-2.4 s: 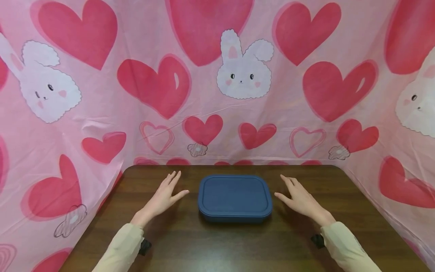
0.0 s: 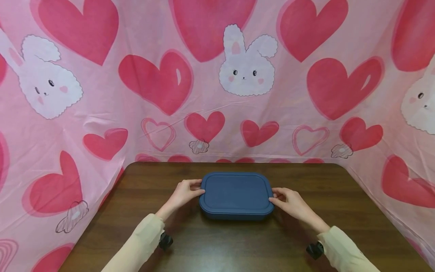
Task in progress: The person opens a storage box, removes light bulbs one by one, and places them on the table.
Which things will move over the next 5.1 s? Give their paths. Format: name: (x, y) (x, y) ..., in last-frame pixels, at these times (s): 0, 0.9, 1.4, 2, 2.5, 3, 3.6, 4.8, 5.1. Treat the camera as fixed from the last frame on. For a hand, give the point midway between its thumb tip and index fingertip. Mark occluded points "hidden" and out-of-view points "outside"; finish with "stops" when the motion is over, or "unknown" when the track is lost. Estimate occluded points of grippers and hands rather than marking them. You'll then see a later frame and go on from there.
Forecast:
dark blue box lid: (237, 193) (235, 189) (222, 189) (202, 190) (186, 189) (170, 189) (155, 193) (151, 206) (151, 209)
left hand: (203, 188) (201, 185) (188, 183) (168, 186) (152, 186) (134, 186) (118, 190) (116, 201) (117, 202)
right hand: (272, 198) (271, 193) (258, 195) (235, 197) (220, 194) (204, 194) (188, 198) (180, 217) (181, 219)

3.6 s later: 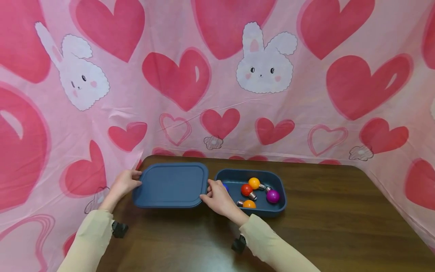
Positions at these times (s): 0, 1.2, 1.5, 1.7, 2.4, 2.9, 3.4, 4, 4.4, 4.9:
dark blue box lid: (172, 184) (168, 197) (168, 199) stops
left hand: (138, 180) (136, 190) (136, 191) (136, 192) (138, 195) (138, 197) (140, 193) (165, 182) (183, 183) (201, 185)
right hand: (203, 191) (194, 209) (195, 211) (195, 213) (194, 215) (193, 215) (193, 211) (197, 213) (215, 203) (238, 195)

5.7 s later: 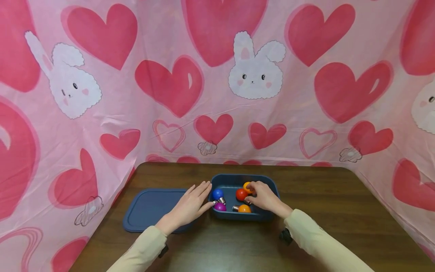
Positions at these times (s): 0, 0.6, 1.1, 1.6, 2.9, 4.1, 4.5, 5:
red light bulb: (242, 195) (242, 195) (242, 196) (241, 197) (260, 183) (289, 182) (293, 186) (294, 191)
right hand: (246, 196) (244, 194) (241, 196) (241, 200) (259, 185) (290, 183) (295, 188) (297, 192)

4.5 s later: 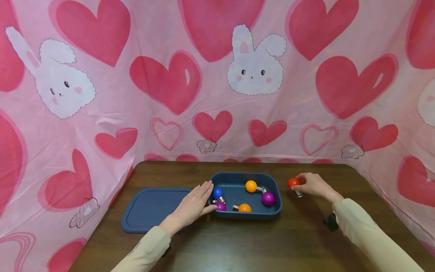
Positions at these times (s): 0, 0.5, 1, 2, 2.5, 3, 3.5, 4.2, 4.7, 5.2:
red light bulb: (294, 185) (295, 189) (296, 190) (296, 191) (293, 192) (292, 193) (290, 194) stops
right hand: (296, 187) (298, 191) (299, 192) (299, 191) (298, 192) (297, 193) (296, 193) (294, 195) (295, 191) (287, 183)

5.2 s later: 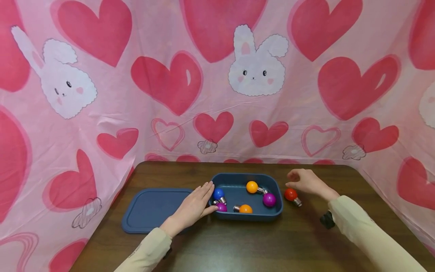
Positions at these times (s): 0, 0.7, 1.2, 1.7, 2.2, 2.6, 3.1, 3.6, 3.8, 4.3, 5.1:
orange light bulb: (253, 187) (253, 187) (253, 187) (252, 188) (251, 193) (251, 191) (252, 186) (261, 180) (267, 178) (284, 177) (302, 184)
right hand: (288, 184) (264, 182) (254, 185) (251, 189) (251, 194) (250, 193) (251, 188) (261, 181) (267, 179) (284, 177) (303, 187)

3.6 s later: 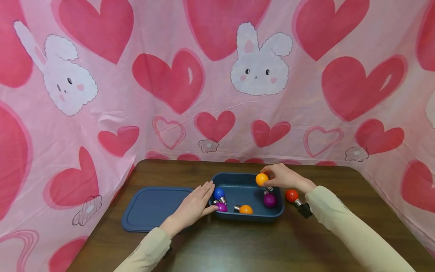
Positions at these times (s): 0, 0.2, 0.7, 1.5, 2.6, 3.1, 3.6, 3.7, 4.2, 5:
orange light bulb: (262, 181) (269, 178) (286, 177) (303, 185) (304, 193) (303, 194) (302, 194) (302, 195) stops
right hand: (262, 182) (268, 180) (286, 178) (305, 188) (307, 194) (308, 194) (307, 196) (307, 197) (306, 200) (305, 191)

